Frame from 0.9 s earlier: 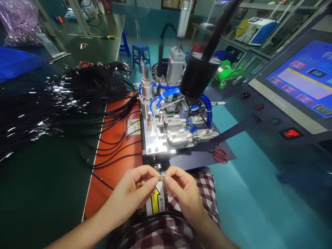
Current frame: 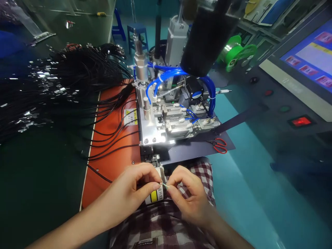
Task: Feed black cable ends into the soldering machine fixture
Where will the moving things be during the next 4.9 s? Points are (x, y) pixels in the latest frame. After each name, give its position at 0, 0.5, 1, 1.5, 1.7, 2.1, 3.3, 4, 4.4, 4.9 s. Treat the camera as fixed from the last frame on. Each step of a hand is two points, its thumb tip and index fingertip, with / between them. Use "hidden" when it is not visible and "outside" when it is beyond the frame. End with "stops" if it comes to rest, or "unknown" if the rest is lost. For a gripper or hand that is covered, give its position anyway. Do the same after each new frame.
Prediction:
black cable with stripped wire ends: (162, 184) (163, 185) (164, 182) (164, 181) (161, 174) (158, 169) (162, 172) (162, 172) (159, 168) (157, 167)
left hand: (162, 181)/(162, 185) (164, 184)/(161, 191) (163, 180)/(161, 186) (160, 179)/(159, 187) (158, 174)/(158, 180) (158, 169)/(156, 174) (162, 174)/(161, 178) (163, 173)/(158, 179) (160, 168)/(155, 173) (158, 167)/(157, 170)
right hand: (170, 184)/(171, 189) (164, 180)/(165, 181) (175, 174)/(169, 168) (171, 178)/(164, 181) (177, 167)/(169, 166) (161, 172)/(161, 178) (167, 173)/(166, 173) (171, 167)/(170, 167) (162, 172)/(163, 175) (159, 169)/(160, 173)

